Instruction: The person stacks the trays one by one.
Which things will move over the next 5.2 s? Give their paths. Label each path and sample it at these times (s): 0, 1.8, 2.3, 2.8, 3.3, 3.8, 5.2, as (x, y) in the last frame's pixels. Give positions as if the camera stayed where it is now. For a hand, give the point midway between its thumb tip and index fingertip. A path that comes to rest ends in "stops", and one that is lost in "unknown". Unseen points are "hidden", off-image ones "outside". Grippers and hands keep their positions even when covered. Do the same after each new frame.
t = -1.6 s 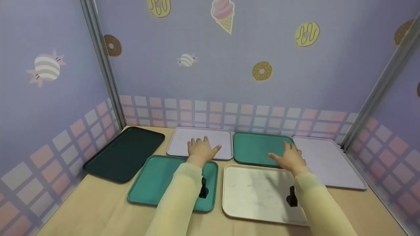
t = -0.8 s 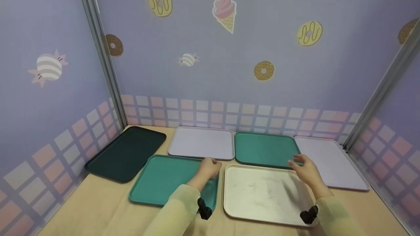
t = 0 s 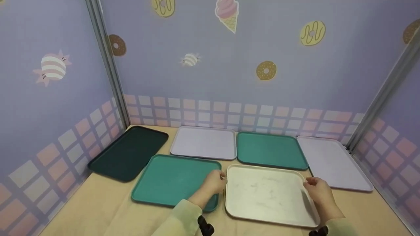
cream tray: (270, 193) (271, 199) (272, 201) (272, 201) (271, 201) (269, 202) (260, 200)
left hand: (222, 175) (228, 187) (230, 180) (231, 185) (233, 211) (232, 213) unknown
right hand: (303, 177) (313, 203) unknown

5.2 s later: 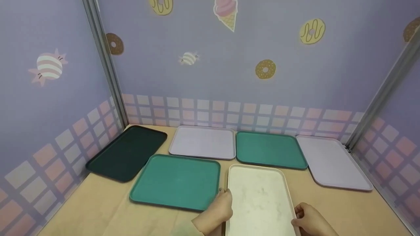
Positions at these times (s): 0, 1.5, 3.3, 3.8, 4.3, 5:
teal tray: (176, 181) (176, 181) (178, 182) (178, 182) (181, 182) (192, 192)
right hand: (290, 215) (289, 211) (218, 173) (220, 173) (220, 174) (230, 177)

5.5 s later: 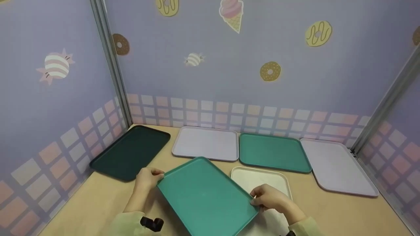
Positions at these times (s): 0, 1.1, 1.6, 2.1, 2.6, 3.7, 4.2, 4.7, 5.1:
teal tray: (207, 197) (243, 198) (255, 201) (260, 203) stops
left hand: (161, 171) (206, 177) (222, 177) (226, 182) (229, 180) (229, 182) (185, 168) (132, 167) (135, 173)
right hand: (247, 200) (279, 217) (290, 216) (295, 217) (297, 218) (294, 220) stops

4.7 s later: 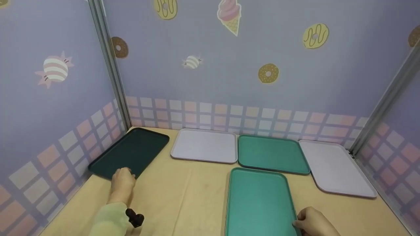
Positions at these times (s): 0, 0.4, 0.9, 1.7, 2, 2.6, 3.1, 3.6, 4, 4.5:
dark green tray: (131, 154) (131, 154) (132, 165) (145, 193) (148, 194) (154, 195) (158, 196) (158, 197) (158, 196) (163, 196)
left hand: (131, 170) (134, 176) (147, 186) (176, 212) unknown
right hand: (293, 221) (293, 221) (293, 222) (293, 222) (293, 222) (288, 211) (216, 193) (191, 202) (190, 202) (194, 203)

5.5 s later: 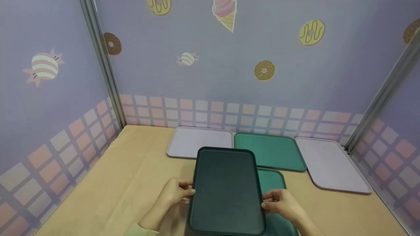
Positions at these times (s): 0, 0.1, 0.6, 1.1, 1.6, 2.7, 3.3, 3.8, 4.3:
dark green tray: (226, 188) (233, 190) (251, 198) (257, 201) stops
lavender tray: (331, 163) (331, 163) (331, 163) (331, 163) (331, 163) (331, 163) (331, 163) (332, 163) (339, 176)
left hand: (191, 185) (197, 186) (216, 195) (223, 200) stops
right hand: (259, 199) (265, 202) (286, 214) (293, 222) (295, 222) (295, 223) (319, 181) (319, 185) (319, 198)

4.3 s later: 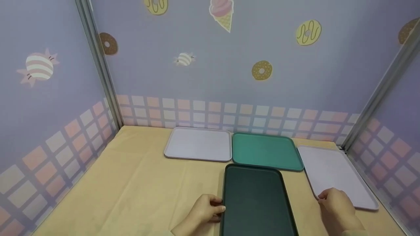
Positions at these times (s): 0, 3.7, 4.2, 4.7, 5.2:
lavender tray: (335, 176) hidden (332, 202) (308, 194) (279, 193)

